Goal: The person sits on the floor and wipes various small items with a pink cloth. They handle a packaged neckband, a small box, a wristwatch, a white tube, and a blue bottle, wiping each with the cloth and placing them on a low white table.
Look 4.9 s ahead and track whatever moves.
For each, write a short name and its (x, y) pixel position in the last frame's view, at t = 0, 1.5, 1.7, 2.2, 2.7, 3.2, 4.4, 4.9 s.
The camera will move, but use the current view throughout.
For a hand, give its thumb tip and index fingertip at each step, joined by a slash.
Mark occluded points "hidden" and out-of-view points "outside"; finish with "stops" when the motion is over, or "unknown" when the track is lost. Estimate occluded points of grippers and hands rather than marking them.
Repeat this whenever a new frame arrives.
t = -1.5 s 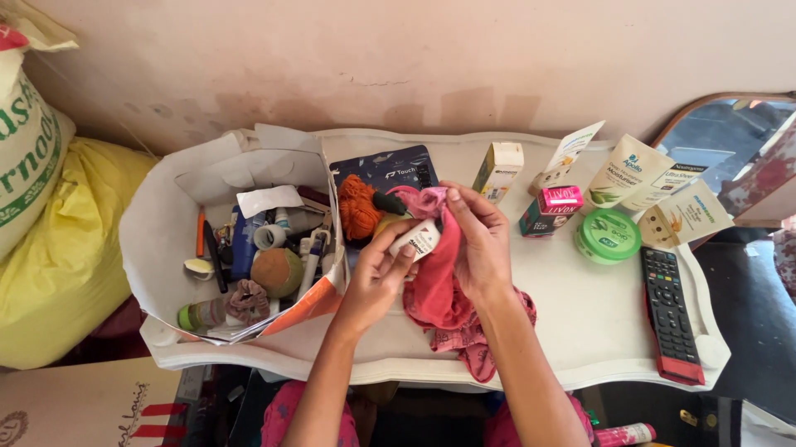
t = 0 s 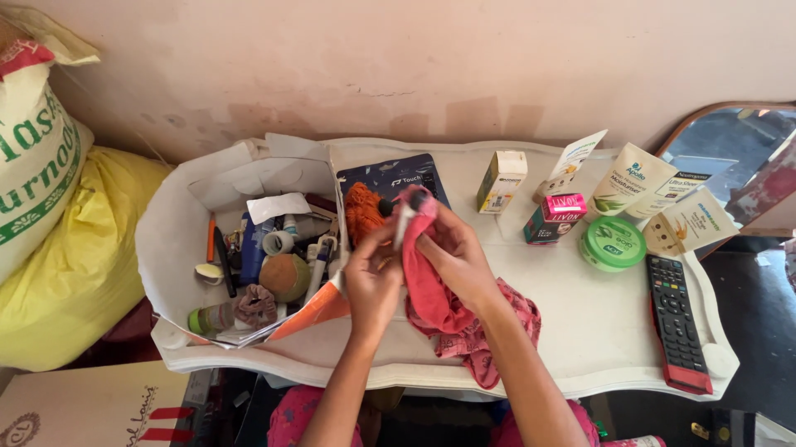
pink patterned cloth: (458, 302) (452, 312) (448, 319) (484, 307) (478, 308) (483, 309) (484, 308) (473, 302)
small white bottle with black cap: (404, 223) (393, 242) (393, 244) (377, 238) (397, 246) (393, 245) (406, 250) (412, 222)
left hand: (404, 246)/(400, 221) (386, 236)/(394, 222) (387, 240)/(395, 227) (363, 227)/(365, 213) (365, 230)/(376, 221) (357, 229)/(381, 224) (390, 231)/(398, 218) (399, 212)/(392, 200)
right hand: (417, 237)/(412, 201) (392, 273)/(389, 266) (396, 275)/(389, 270) (394, 247)/(390, 271) (430, 246)/(411, 245) (447, 228)/(423, 242) (412, 231)/(404, 261) (511, 190)/(499, 193)

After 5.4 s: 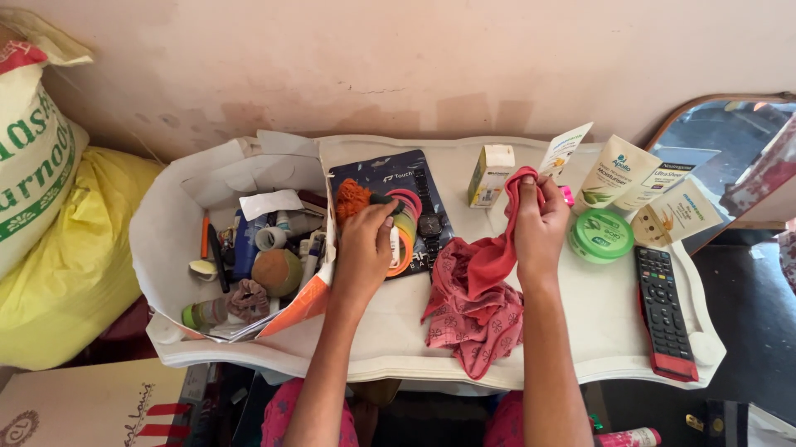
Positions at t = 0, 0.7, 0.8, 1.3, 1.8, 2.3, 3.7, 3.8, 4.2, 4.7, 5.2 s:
pink patterned cloth: (476, 296) (482, 293) (479, 292) (480, 289) (484, 290) (484, 295) (482, 298) (479, 304) (428, 317) (418, 297) (434, 292)
blue lotion bottle: (247, 243) (247, 243) (247, 243) (247, 243) (258, 236) (227, 228) (178, 161) (188, 171) (200, 184) (248, 185) (307, 160)
left hand: (390, 220)/(395, 203) (198, 229)/(191, 242) (200, 230)/(190, 249) (251, 254)/(246, 243) (255, 269)/(230, 237) (222, 223)/(180, 191) (173, 195)/(146, 148) (176, 198)/(150, 153) (170, 213)/(153, 171) (182, 211)/(159, 158) (201, 228)/(209, 187)
right hand: (531, 178)/(518, 184) (509, 184)/(502, 191) (505, 186)/(497, 191) (499, 181)/(492, 186) (502, 181)/(494, 185) (509, 183)/(502, 186) (500, 184)/(495, 190) (480, 191)/(479, 202) (346, 207)/(344, 203) (282, 210)/(288, 165) (336, 184)/(346, 143)

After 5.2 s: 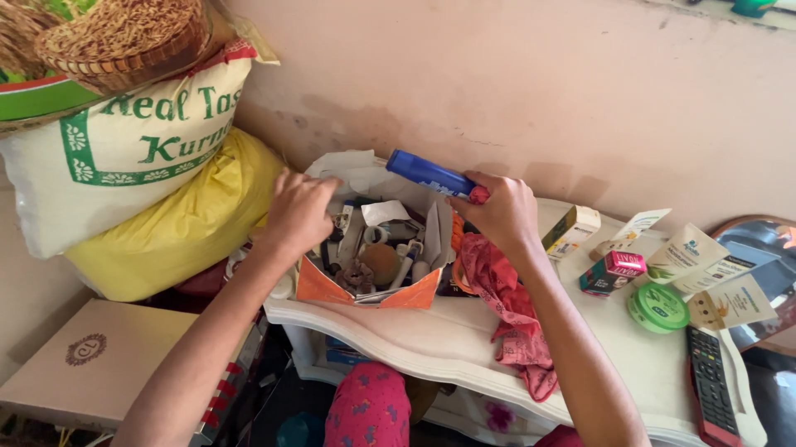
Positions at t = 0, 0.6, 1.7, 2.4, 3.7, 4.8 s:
pink patterned cloth: (510, 310) (513, 324) (558, 337) (540, 336) (563, 346) (571, 338)
blue lotion bottle: (433, 176) (460, 192) (517, 279) (497, 272) (474, 253) (481, 261)
left hand: (323, 208)/(339, 178) (387, 203)/(380, 193) (544, 300)/(541, 284) (523, 284)/(521, 267) (465, 217)/(497, 228) (461, 220)/(503, 223)
right hand: (451, 201)/(466, 172) (474, 220)/(496, 198) (599, 280)/(597, 248) (565, 278)/(558, 254) (499, 283)/(484, 265) (501, 300)/(486, 275)

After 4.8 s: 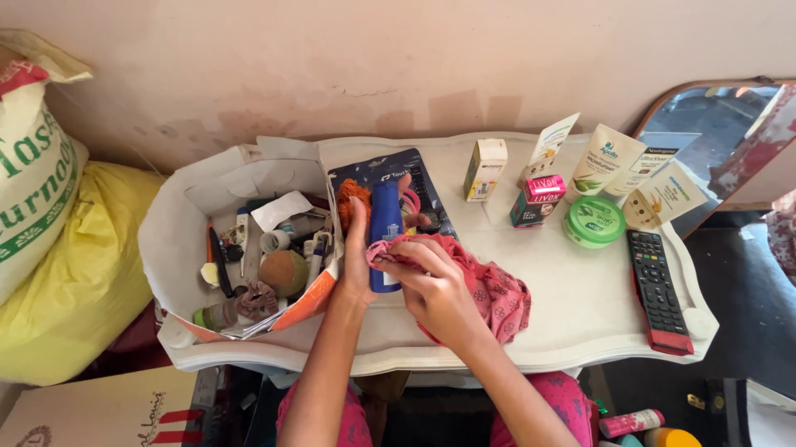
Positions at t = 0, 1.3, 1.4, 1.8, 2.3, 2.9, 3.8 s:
pink patterned cloth: (488, 293) (461, 312) (462, 312) (488, 296) stops
blue lotion bottle: (386, 233) (406, 244) (412, 245) (372, 240) (393, 245) (384, 243) (402, 262)
left hand: (346, 198)/(402, 182) (389, 205)/(424, 193) (393, 205)/(426, 194) (343, 198)/(378, 198) (371, 203)/(408, 208) (361, 195)/(400, 201) (385, 201)/(418, 190)
right hand: (409, 273)/(380, 255) (430, 229)/(414, 211) (432, 224)/(416, 205) (412, 299)/(384, 287) (420, 283)/(397, 266) (411, 291)/(391, 279) (416, 253)/(399, 220)

